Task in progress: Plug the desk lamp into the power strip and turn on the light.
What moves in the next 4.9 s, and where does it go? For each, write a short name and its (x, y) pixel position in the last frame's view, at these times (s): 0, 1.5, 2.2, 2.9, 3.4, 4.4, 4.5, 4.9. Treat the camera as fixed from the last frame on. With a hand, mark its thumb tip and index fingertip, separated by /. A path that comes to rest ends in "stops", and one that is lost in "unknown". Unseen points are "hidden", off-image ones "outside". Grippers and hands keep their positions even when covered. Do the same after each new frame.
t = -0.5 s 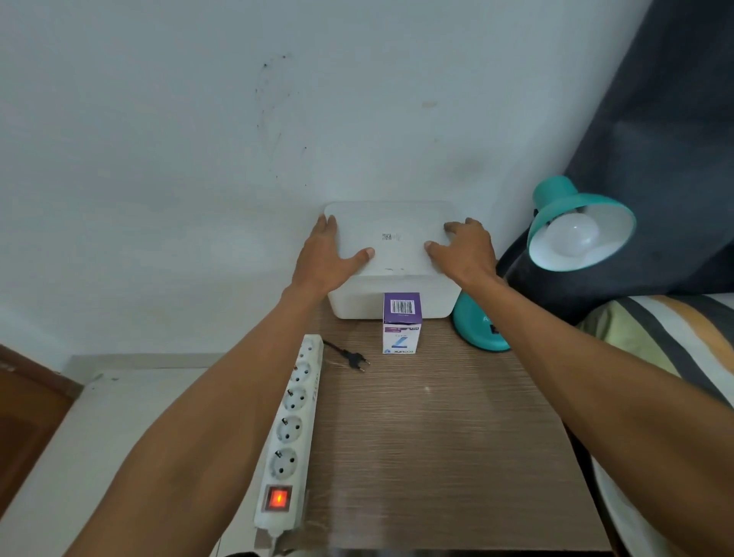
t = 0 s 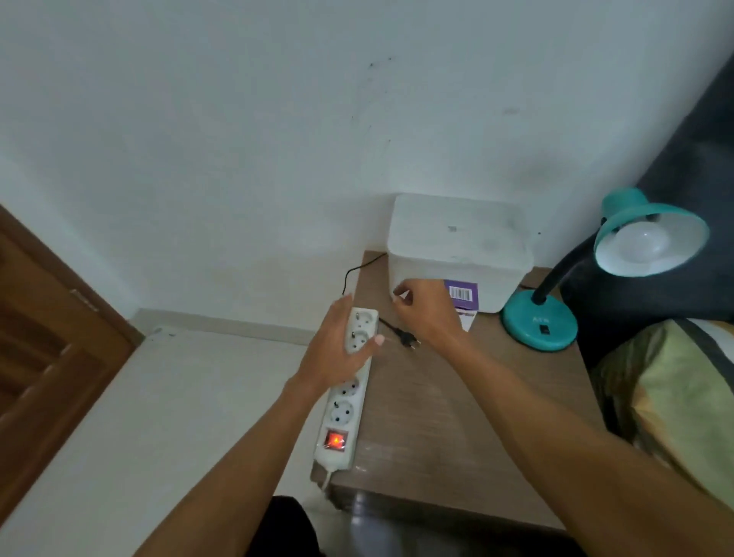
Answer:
black lamp plug with cord: (407, 339) (359, 338) (356, 341) stops
left hand: (383, 335)/(352, 294) (367, 407)/(344, 341) (368, 404)/(341, 345) (490, 413)/(480, 370) (523, 350)/(523, 316) (528, 348)/(522, 319) stops
right hand: (398, 296)/(397, 292) (354, 343)/(356, 339) (356, 347)/(359, 336) (527, 406)/(541, 382) (546, 348)/(550, 325) (541, 352)/(548, 328) stops

